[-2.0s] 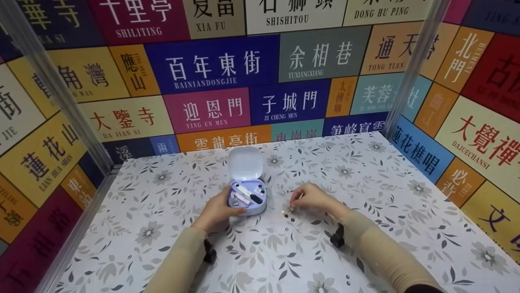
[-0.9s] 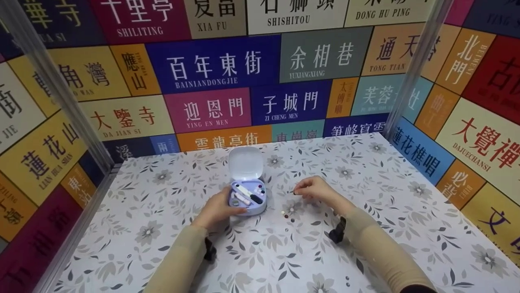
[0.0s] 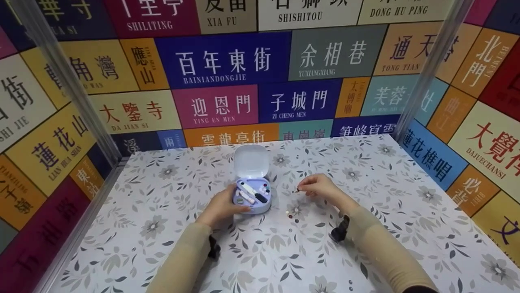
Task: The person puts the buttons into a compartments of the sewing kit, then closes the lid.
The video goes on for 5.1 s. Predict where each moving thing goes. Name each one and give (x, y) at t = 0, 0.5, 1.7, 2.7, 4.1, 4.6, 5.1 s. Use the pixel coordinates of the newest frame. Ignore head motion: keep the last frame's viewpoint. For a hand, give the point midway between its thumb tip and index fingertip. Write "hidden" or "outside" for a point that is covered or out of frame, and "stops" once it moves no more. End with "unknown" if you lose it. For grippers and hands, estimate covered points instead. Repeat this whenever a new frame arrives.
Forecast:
small black button: (297, 190) (296, 191) (294, 189) (291, 183) (277, 183) (270, 182) (266, 183)
right hand: (303, 184) (303, 184) (300, 182) (298, 178) (283, 177) (276, 177) (272, 177)

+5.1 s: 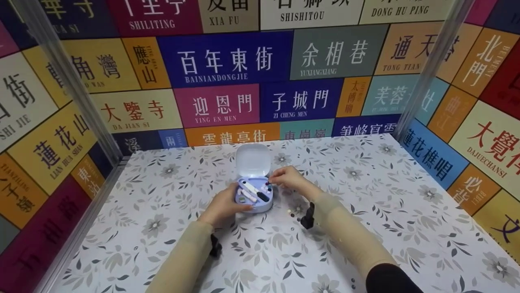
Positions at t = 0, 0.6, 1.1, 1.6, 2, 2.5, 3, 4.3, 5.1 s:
right hand: (274, 176) (268, 179) (265, 180) (264, 180) (264, 180) (273, 178) (289, 189) (303, 216) (306, 216)

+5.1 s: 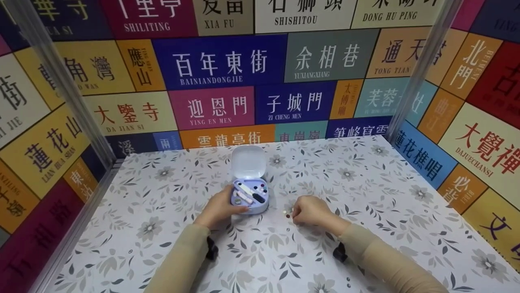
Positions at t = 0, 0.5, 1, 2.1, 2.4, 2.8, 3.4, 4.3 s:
small dark brown button: hidden (293, 218) (293, 214) (291, 201) (289, 200) (288, 196) (285, 192) (273, 185)
right hand: (301, 216) (300, 215) (301, 209) (297, 195) (297, 194) (294, 192) (291, 186) (279, 180)

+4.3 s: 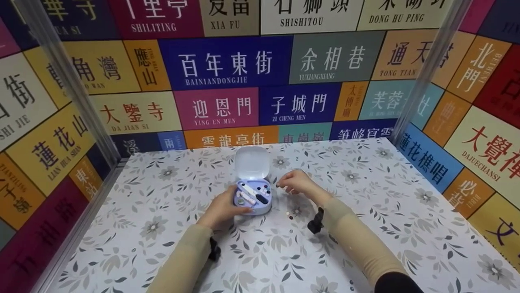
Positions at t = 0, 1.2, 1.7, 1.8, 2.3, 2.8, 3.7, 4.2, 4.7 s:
small dark brown button: (277, 186) (266, 183) (262, 184) stops
right hand: (283, 181) (272, 179) (268, 179) (268, 179) (267, 180) (267, 180) (278, 178) (288, 186) (296, 199)

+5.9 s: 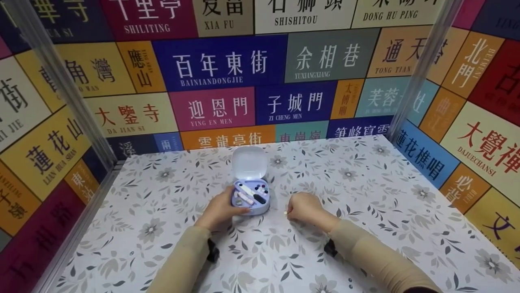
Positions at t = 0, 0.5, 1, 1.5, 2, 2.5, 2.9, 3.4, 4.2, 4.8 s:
small dark red button: hidden (287, 216) (286, 197) (288, 182) (293, 176) (291, 176) (287, 177) (285, 178) (282, 181) (280, 183)
right hand: (295, 213) (294, 212) (292, 191) (294, 176) (299, 170) (296, 171) (293, 173) (291, 173) (288, 176) (286, 178)

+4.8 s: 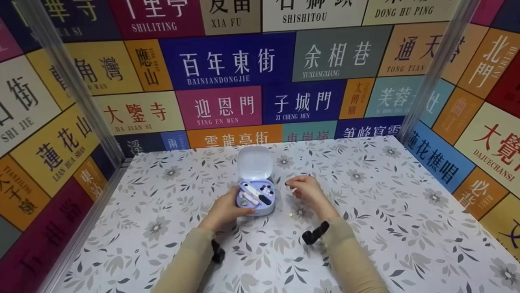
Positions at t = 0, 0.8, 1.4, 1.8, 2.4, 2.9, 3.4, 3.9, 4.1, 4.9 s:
small dark red button: (286, 184) (284, 185) (283, 184) (279, 184) (275, 185) (272, 184) (269, 183) (267, 183) (266, 184) (261, 186)
right hand: (292, 179) (290, 180) (289, 180) (286, 180) (281, 181) (276, 181) (274, 180) (272, 179) (271, 179) (266, 181)

